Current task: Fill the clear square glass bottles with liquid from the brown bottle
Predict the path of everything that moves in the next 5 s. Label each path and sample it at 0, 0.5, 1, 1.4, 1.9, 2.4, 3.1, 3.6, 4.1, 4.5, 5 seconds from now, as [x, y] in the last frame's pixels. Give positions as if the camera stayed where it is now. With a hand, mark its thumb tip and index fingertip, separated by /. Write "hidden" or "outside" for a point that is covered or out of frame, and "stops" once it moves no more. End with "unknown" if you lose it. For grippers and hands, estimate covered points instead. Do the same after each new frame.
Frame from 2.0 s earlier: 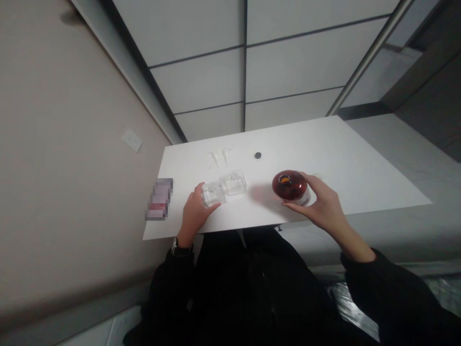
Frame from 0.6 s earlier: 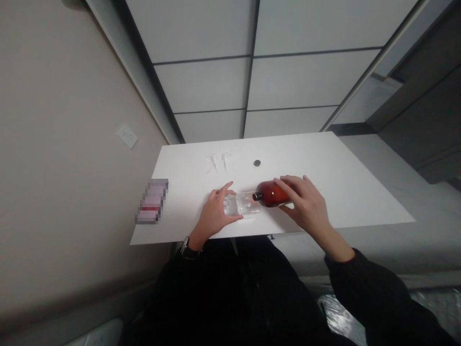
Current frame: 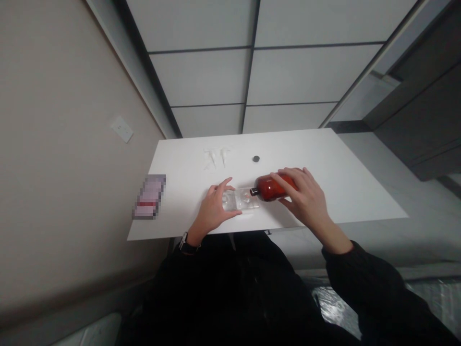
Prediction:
brown bottle: [279, 185] [279, 185] [279, 184] [281, 182] [282, 181] [283, 179] [285, 177] [286, 176] stops
right hand: [280, 191]/[271, 172] [280, 191]/[269, 172] [280, 190]/[267, 172] [281, 188]/[268, 170] [283, 185]/[270, 169] [283, 185]/[272, 168] [287, 184]/[272, 168] [289, 182]/[272, 168] [290, 181]/[272, 167] stops

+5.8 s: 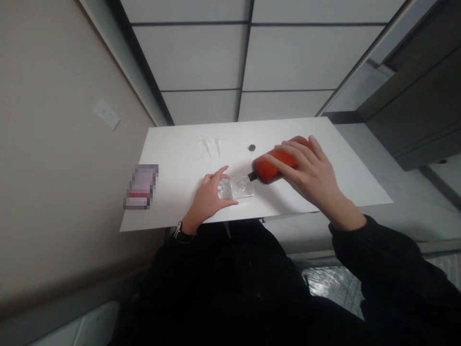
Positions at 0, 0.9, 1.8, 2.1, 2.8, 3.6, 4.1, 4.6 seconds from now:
brown bottle: [281, 161] [273, 162] [271, 163] [267, 165] [260, 168] [270, 181] [268, 181] hidden
left hand: [238, 203]/[228, 166] [194, 182]/[194, 172] [198, 184]/[199, 174] [199, 185]/[199, 175] [200, 186]/[201, 176] [200, 187]/[201, 177] [241, 212]/[230, 174] [234, 202]/[234, 163]
right hand: [286, 166]/[263, 154] [280, 167]/[257, 157] [278, 168]/[254, 159] [277, 168]/[248, 161] [268, 166]/[238, 169] [260, 192]/[270, 168] [260, 199]/[282, 169] unknown

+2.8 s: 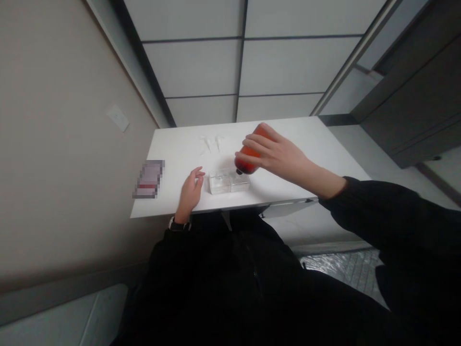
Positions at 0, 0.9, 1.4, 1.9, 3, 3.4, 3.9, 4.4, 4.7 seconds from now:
brown bottle: [252, 152] [264, 168] [262, 168] hidden [253, 160] stops
black bottle cap: [248, 143] [248, 143] [248, 143] [248, 143] [247, 143] [252, 139] [265, 136] [257, 146] [258, 147]
left hand: [201, 177]/[202, 168] [201, 177]/[202, 169] [238, 196]/[228, 163] [233, 190]/[231, 155] [195, 142]/[194, 137] [199, 145]/[197, 138] stops
right hand: [260, 152]/[235, 156] [256, 179]/[264, 158] [256, 186]/[275, 160] unknown

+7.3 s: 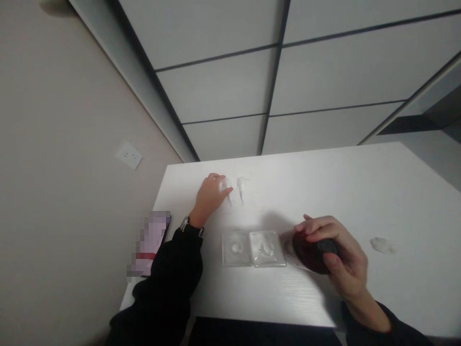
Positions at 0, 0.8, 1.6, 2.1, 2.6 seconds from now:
white pump dispenser: [226, 188] [223, 245] [233, 241] [234, 242] [234, 246]
left hand: [229, 187]/[226, 178] [230, 255]/[220, 234] [239, 250]/[230, 232] [238, 254]/[235, 233] [247, 262]/[233, 232]
right hand: [327, 253]/[305, 243] [327, 253]/[305, 236] stops

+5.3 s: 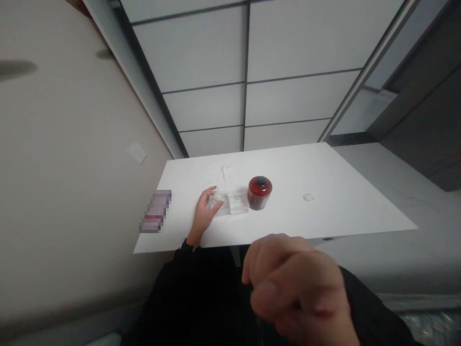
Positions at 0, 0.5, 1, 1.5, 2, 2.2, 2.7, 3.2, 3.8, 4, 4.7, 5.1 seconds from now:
white pump dispenser: [224, 172] [224, 172] [223, 171] [229, 165] [246, 174] [245, 183] [233, 195] [233, 197] stops
left hand: [222, 202]/[215, 196] [221, 200]/[217, 198] [221, 209]/[217, 197] [231, 216]/[216, 188] [233, 211]/[215, 175] [233, 210]/[216, 174] [229, 210]/[215, 178] stops

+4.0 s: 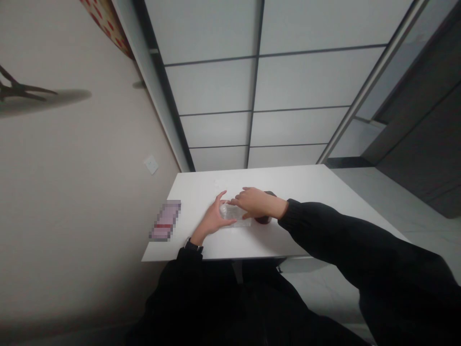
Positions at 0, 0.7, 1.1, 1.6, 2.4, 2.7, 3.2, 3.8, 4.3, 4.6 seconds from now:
right hand: [240, 216]/[235, 205] [241, 211]/[241, 206] [240, 213]/[230, 205] [260, 200]/[262, 192] [257, 204]/[265, 194] [259, 200]/[262, 198] [261, 199]/[260, 195] [259, 202]/[259, 194] [261, 199]/[260, 195] [272, 192]/[265, 186]

